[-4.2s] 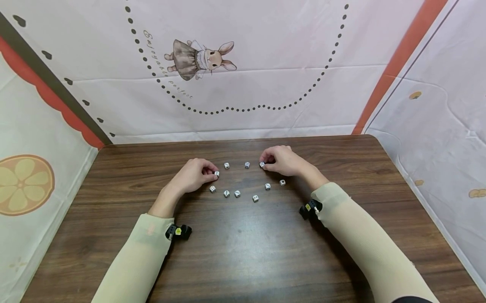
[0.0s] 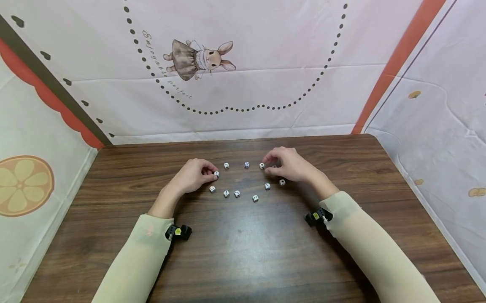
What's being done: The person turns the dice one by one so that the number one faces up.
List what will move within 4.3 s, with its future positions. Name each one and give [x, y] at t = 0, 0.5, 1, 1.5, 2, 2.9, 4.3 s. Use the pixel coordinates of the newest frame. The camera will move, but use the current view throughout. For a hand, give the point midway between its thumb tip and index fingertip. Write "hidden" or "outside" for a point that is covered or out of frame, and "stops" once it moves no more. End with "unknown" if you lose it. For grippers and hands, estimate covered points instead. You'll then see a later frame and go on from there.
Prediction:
right hand: [263, 168] [265, 179] [263, 187] stops

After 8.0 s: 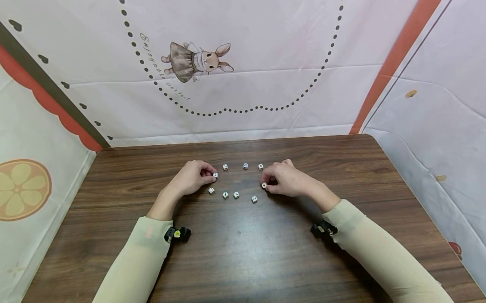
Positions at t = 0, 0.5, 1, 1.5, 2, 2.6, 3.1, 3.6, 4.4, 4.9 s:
right hand: [262, 188] [263, 188] [264, 188] [262, 188] [260, 181] [254, 168] [247, 164] stops

